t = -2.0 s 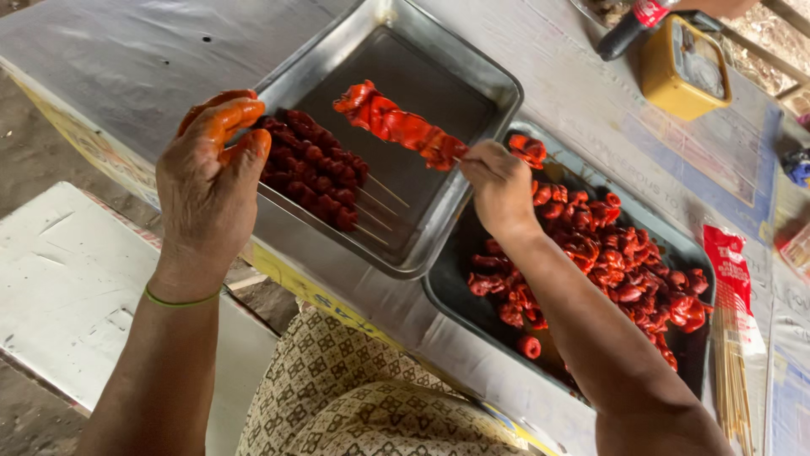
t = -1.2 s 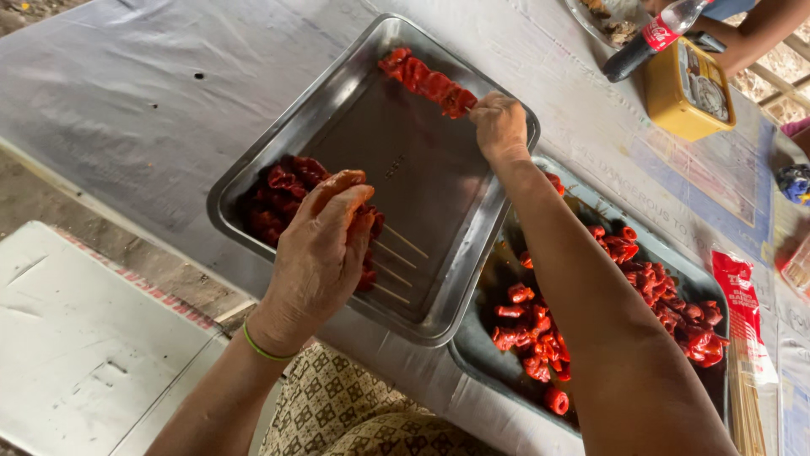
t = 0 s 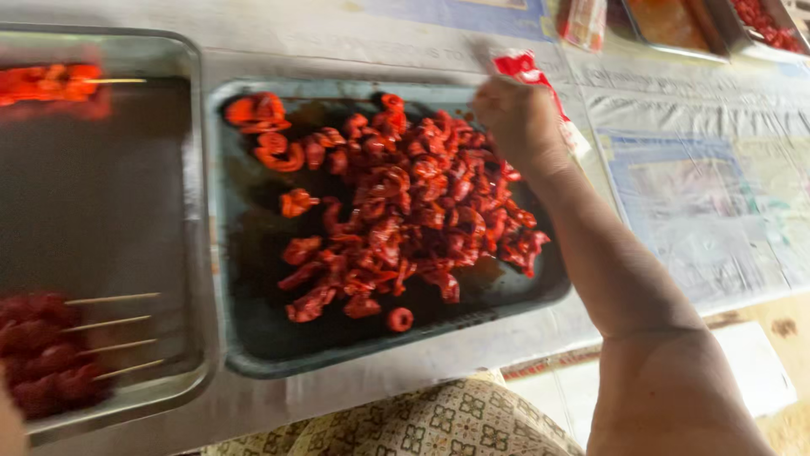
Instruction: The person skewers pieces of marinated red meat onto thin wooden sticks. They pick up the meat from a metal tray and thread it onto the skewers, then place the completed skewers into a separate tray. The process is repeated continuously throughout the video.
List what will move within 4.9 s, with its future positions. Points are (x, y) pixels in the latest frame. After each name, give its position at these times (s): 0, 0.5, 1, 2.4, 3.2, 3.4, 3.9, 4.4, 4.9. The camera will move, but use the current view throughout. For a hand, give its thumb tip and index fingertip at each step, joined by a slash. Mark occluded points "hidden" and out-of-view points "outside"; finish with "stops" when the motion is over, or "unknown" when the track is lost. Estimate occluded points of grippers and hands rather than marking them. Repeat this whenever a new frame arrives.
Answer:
thin wooden skewer: hidden (549, 149) (541, 146) (437, 141) (411, 187) (411, 190) (411, 190) (407, 189) (398, 185)
piece of marinated red meat: hidden hidden hidden (334, 143) (346, 156) (350, 161) (339, 158) (346, 159) (361, 164)
right hand: (477, 109)/(477, 111) (554, 171)/(558, 169) (575, 163)/(567, 160) (489, 179)/(483, 172) (476, 204)/(472, 201) (472, 205)/(468, 203) (477, 205)/(475, 204) (466, 206)/(462, 206) (456, 206)/(451, 203)

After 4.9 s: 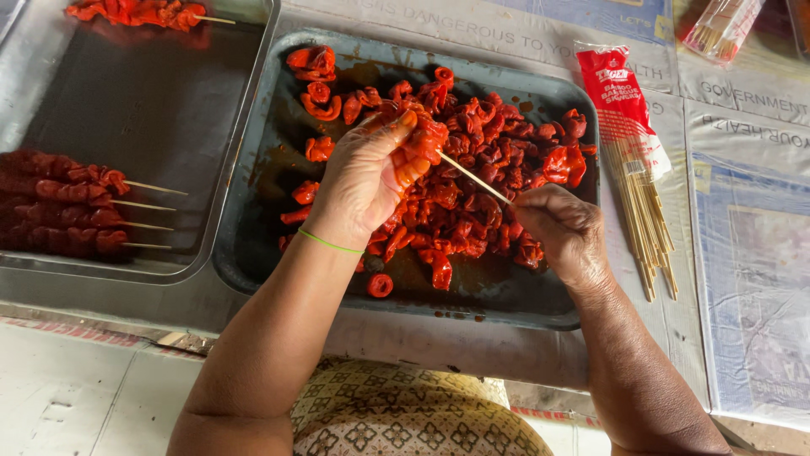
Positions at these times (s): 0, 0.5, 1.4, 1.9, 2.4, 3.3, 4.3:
thin wooden skewer: (468, 174) (466, 181) (487, 169) (485, 175) (483, 171) (469, 173) (533, 129)
piece of marinated red meat: (427, 137) (424, 145) (444, 147) (442, 156) (445, 149) (437, 152) (547, 155)
left hand: (407, 118)/(410, 114) (401, 126)/(402, 96) (415, 128)/(425, 107) (410, 131)/(411, 118) (428, 139)/(423, 122) (407, 124)/(430, 124) (431, 252)/(437, 256)
right hand: (522, 213)/(517, 208) (524, 215)/(517, 207) (544, 208)/(536, 201) (542, 210)/(536, 202) (537, 207)/(535, 204) (516, 216)/(511, 211) (568, 185)/(567, 179)

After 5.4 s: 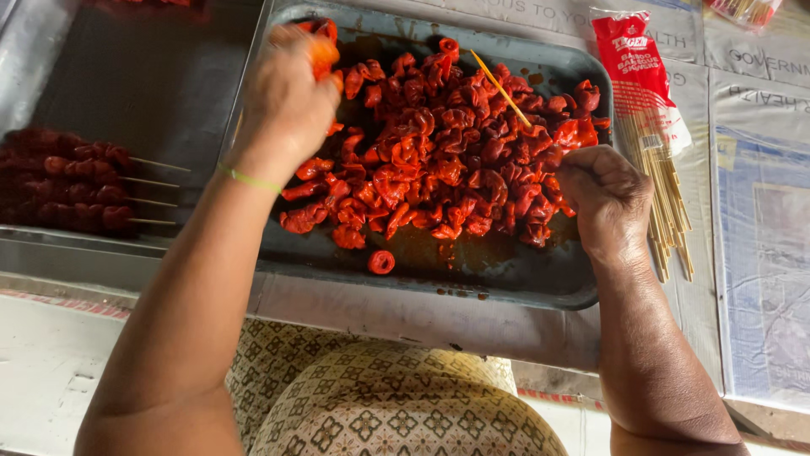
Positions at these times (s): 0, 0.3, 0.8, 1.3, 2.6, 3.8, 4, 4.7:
thin wooden skewer: (524, 120) (525, 116) (546, 107) (548, 108) (561, 107) (501, 131) (492, 137) (485, 142)
piece of marinated red meat: (539, 143) (541, 140) (564, 132) (564, 133) (576, 135) (526, 154) (518, 157) (515, 164)
piece of marinated red meat: hidden hidden hidden hidden (344, 87) (392, 60) (396, 64) (409, 95)
left hand: (334, 71)/(329, 47) (384, 185)/(376, 178) (316, 13)/(309, 3) (305, 55)/(308, 47) (323, 83)/(332, 85) (388, 70)/(387, 42) (394, 71)/(395, 54) (424, 97)/(418, 96)
right hand: (566, 171)/(562, 163) (567, 171)/(565, 163) (585, 163)/(580, 157) (586, 164)/(582, 156) (595, 165)/(595, 155) (552, 174)/(552, 168) (547, 175)/(546, 171) (543, 178)/(542, 176)

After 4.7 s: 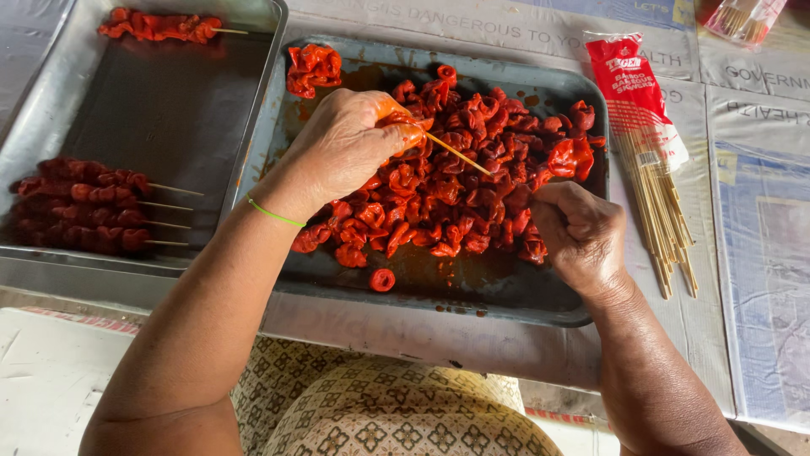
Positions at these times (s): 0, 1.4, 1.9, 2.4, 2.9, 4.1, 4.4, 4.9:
thin wooden skewer: (480, 168) (481, 170) (474, 159) (531, 124) (507, 141) (470, 173) stops
piece of marinated red meat: (404, 129) (443, 123) (494, 169) (539, 134) (516, 150) (481, 178) (475, 182) (475, 182)
piece of marinated red meat: hidden hidden hidden (354, 122) (375, 117) (387, 133) (387, 139) (404, 147)
left hand: (418, 131)/(413, 129) (421, 113)/(444, 103) (497, 153)/(514, 166) (359, 136)/(353, 123) (373, 111)/(376, 91) (384, 132)/(382, 118) (385, 137)/(385, 121) (410, 146)/(410, 128)
right hand: (538, 202)/(537, 200) (526, 212)/(521, 208) (519, 211)/(516, 205) (574, 185)/(569, 180) (557, 196)/(552, 188) (526, 210)/(526, 205) stops

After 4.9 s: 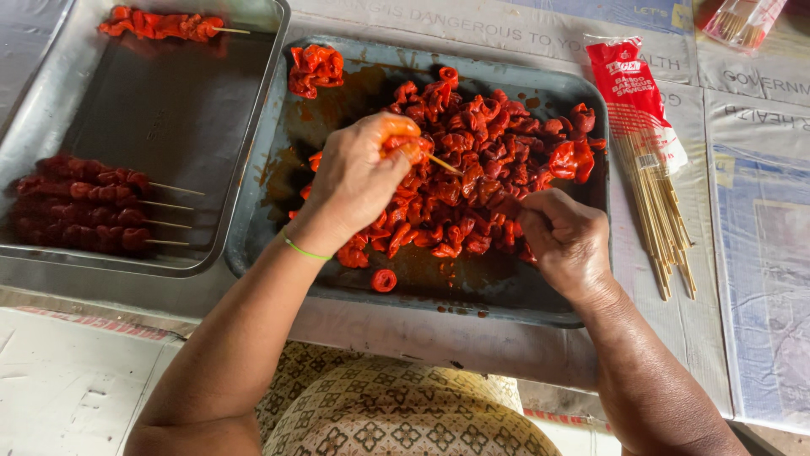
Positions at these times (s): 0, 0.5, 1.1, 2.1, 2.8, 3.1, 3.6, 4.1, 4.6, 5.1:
thin wooden skewer: (468, 177) (474, 176) (476, 175) (475, 161) (503, 144) (487, 151) (454, 179) (453, 184) stops
piece of marinated red meat: (408, 147) (413, 144) (424, 140) (452, 146) (491, 135) (477, 144) (446, 176) (444, 180) stops
piece of marinated red meat: hidden hidden hidden hidden hidden (331, 159) (359, 143) (364, 148) (379, 159) (385, 162)
left hand: (413, 146)/(413, 128) (400, 127)/(411, 119) (411, 129)/(401, 111) (444, 145)/(445, 136) (310, 139)/(311, 138) (314, 165)/(314, 157) (356, 150)/(361, 129) (361, 143)/(359, 145) (380, 152)/(365, 159) (378, 145)/(386, 155)
right hand: (527, 211)/(524, 207) (533, 215)/(527, 212) (528, 211)/(522, 206) (528, 209)/(522, 204) (550, 195)/(548, 186) (541, 198)/(539, 190) (516, 217)/(511, 211) stops

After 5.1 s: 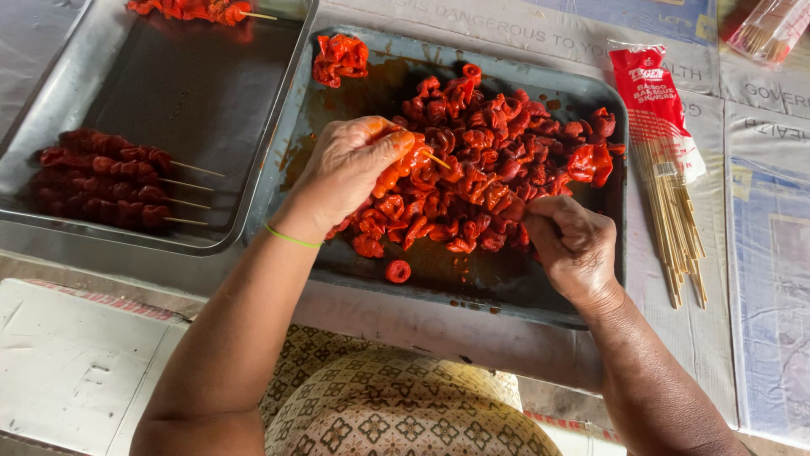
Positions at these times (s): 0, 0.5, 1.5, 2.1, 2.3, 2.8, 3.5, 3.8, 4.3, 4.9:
thin wooden skewer: (472, 184) (471, 191) (478, 176) (464, 164) (456, 162) (458, 158) (462, 165) (463, 161) (441, 153) (173, 117)
piece of marinated red meat: (411, 155) (423, 171) (461, 142) (426, 127) (420, 125) (418, 115) (422, 127) (424, 128) (395, 117) (131, 114)
left hand: (407, 136)/(412, 148) (424, 154)/(416, 165) (433, 137)/(453, 117) (462, 156)/(467, 131) (465, 164)/(465, 138) (435, 137)/(435, 119) (394, 123)/(420, 109) (390, 131)/(399, 100) (212, 160)/(175, 129) outside
right hand: (529, 217)/(529, 215) (532, 221)/(527, 219) (527, 226)/(522, 224) (521, 221)/(513, 221) (515, 226)/(510, 223) (523, 223)/(516, 223) (531, 222)/(525, 220) (533, 218)/(526, 219) (503, 200)/(496, 196) (246, 130)/(244, 131)

